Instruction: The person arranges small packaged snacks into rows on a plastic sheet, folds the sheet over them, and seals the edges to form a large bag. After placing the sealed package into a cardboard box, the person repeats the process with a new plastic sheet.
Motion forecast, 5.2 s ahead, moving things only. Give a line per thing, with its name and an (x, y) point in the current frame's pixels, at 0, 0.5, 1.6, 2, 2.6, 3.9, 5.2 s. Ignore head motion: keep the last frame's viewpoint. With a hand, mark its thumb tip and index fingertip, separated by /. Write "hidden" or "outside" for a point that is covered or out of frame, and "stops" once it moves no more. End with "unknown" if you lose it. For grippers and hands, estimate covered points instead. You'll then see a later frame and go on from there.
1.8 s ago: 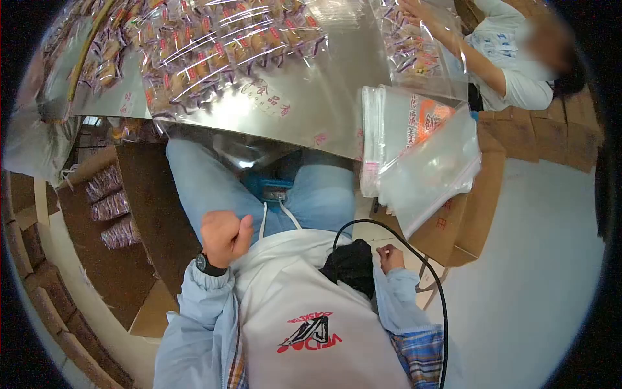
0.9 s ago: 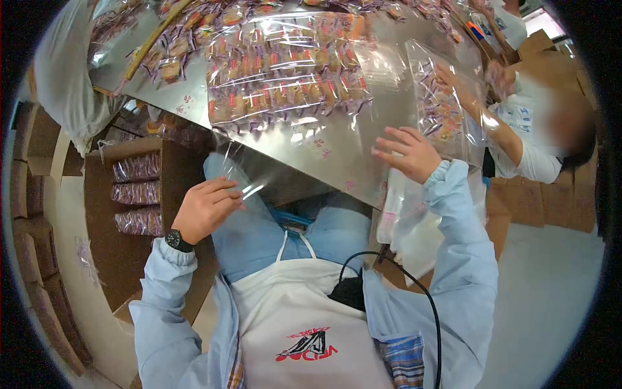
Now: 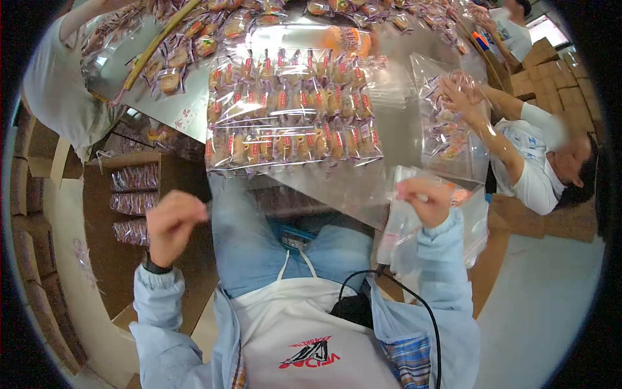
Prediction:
clear bag filled with rows of snacks: (292, 122) (287, 88) (285, 111) (286, 114) (287, 114) (279, 114) (287, 111)
left hand: (198, 215)/(201, 213) (205, 104)/(205, 103) (192, 128)/(186, 131) (186, 114)/(191, 115) (198, 115)/(198, 122) (204, 125)/(202, 121) (251, 103)/(211, 118)
right hand: (403, 196)/(401, 190) (363, 102)/(367, 97) (385, 113)/(384, 107) (381, 101)/(380, 105) (364, 108)/(366, 110) (308, 110)/(336, 122) (345, 98)/(361, 109)

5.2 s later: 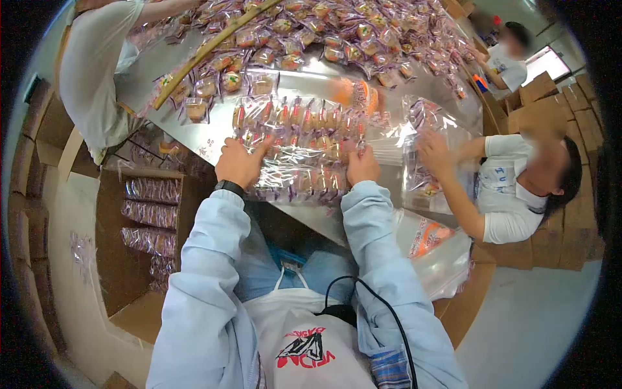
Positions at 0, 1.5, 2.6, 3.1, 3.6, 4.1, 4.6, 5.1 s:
clear bag filled with rows of snacks: (297, 149) (180, 234) (149, 258) (163, 258) (167, 260) (170, 255) (152, 262) (152, 262)
left hand: (271, 140)/(234, 148) (192, 302)/(169, 271) (147, 260)/(152, 260) (147, 275)/(160, 275) (165, 263)/(174, 262) (172, 259)/(178, 259) (127, 267)/(133, 261) (113, 281)/(120, 274)
right hand: (348, 142)/(361, 151) (245, 236)/(227, 225) (254, 193)/(249, 171) (255, 193)/(249, 172) (256, 193)/(250, 171) (253, 194)/(249, 172) (258, 190)/(252, 169) (258, 186)/(254, 176)

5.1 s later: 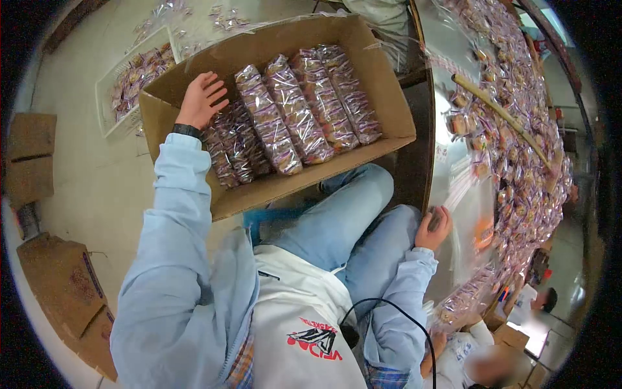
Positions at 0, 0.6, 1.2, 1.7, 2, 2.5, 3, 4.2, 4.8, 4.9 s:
clear plastic bag with orange logo: (471, 219) (471, 219) (471, 219) (471, 219) (471, 219) (471, 219) (466, 221) hidden (508, 297) (496, 309)
left hand: (208, 73)/(216, 77) (272, 128)/(243, 124) (404, 196)/(413, 183) (451, 216)/(463, 199) (451, 210)/(460, 193) (450, 212)/(460, 197) (452, 216)/(464, 194) unknown
right hand: (430, 214)/(437, 208) (429, 216)/(432, 211) (437, 267)/(443, 264) (426, 285)/(436, 280) (435, 266)/(447, 261) (450, 233)/(463, 231) (462, 236)/(460, 236) unknown

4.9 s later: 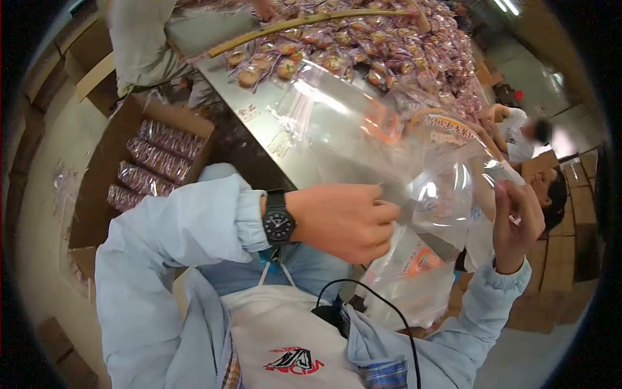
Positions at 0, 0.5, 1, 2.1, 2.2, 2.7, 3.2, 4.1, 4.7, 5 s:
clear plastic bag with orange logo: (442, 165) (423, 193) (409, 198) (389, 184) (385, 179) (368, 170) (371, 171) (321, 171) stops
left hand: (362, 242)/(366, 233) (375, 254)/(386, 245) (369, 252)/(389, 236) (346, 237)/(356, 222) (346, 234)/(355, 220) (363, 219)/(379, 186) (348, 199)/(362, 180) (294, 134)/(295, 123) (284, 166)/(260, 138) (329, 187)/(329, 173)
right hand: (497, 188)/(504, 185) (427, 232)/(429, 216) (408, 234)/(424, 213) (418, 188)/(430, 165) (411, 190)/(420, 160) (388, 190)/(381, 170) (396, 191)/(398, 174) (339, 229)/(358, 204) (347, 206)/(354, 188) (346, 207)/(352, 189)

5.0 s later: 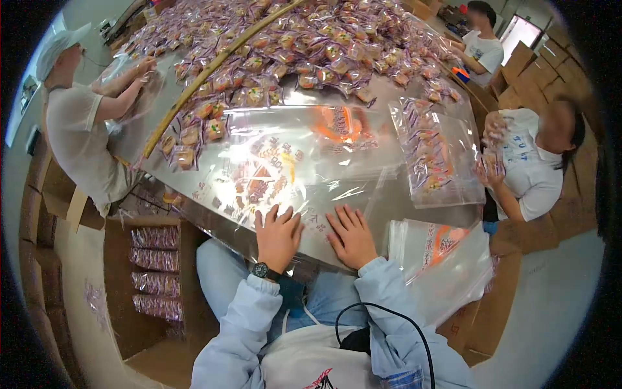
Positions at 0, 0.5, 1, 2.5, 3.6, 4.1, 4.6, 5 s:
clear plastic bag with orange logo: (296, 204) (295, 192) (290, 194) (290, 192) (317, 185) (313, 192) (277, 195) (284, 182)
handful of purple-wrapped snacks: hidden hidden hidden (339, 69) (312, 176) (328, 227) (311, 188) (303, 183)
left hand: (303, 227)/(296, 213) (274, 202)/(271, 199) (278, 207)/(274, 202) (276, 203)/(271, 201) (358, 251)/(355, 217) (298, 259)/(293, 246) (255, 252)/(246, 241) (269, 249)/(259, 237)
right hand: (330, 236)/(328, 215) (337, 233)/(336, 211) (322, 122)/(331, 99) (330, 76)/(342, 54) (315, 213)/(321, 165) (313, 230)/(331, 194) (300, 195)/(316, 159) (301, 199)/(318, 162)

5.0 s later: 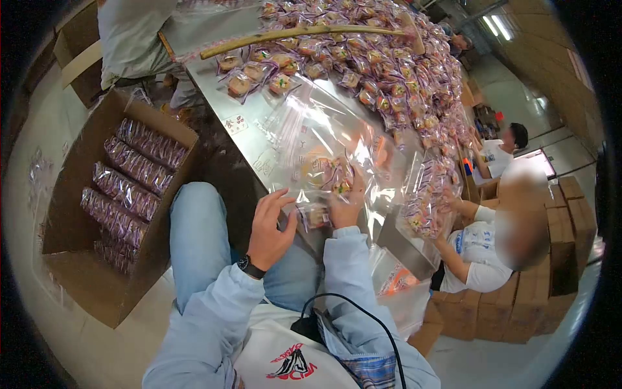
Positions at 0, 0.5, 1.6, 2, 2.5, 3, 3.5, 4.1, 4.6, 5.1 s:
clear plastic bag with orange logo: (330, 165) (326, 177) (329, 178) (324, 186) (313, 187) (314, 186) (320, 185) (325, 184) (331, 194) (326, 193)
handful of purple-wrapped snacks: (335, 175) (342, 175) (340, 180) (337, 174) (337, 174) (337, 174) (339, 172) (352, 193) stops
single purple-wrapped snack: (313, 216) (311, 225) (333, 217) (329, 217) (324, 199) (310, 180) (306, 157) (310, 160) (307, 182) (296, 168)
left hand: (293, 214)/(291, 199) (295, 215)/(293, 202) (296, 215)/(304, 210) (294, 221)/(295, 214) (289, 221)/(290, 215) (303, 229)/(305, 223) (302, 234)/(301, 227) (311, 248)/(309, 242) (299, 169)/(269, 152) (303, 197)/(297, 163)
right hand: (325, 187)/(357, 167) (317, 212)/(345, 192) (330, 199)/(356, 172) (314, 221)/(329, 193) (320, 196)/(326, 184) (310, 189)/(325, 174) (305, 160)/(314, 152) (310, 169)/(324, 154) (304, 187)/(309, 170) (289, 166)/(295, 149)

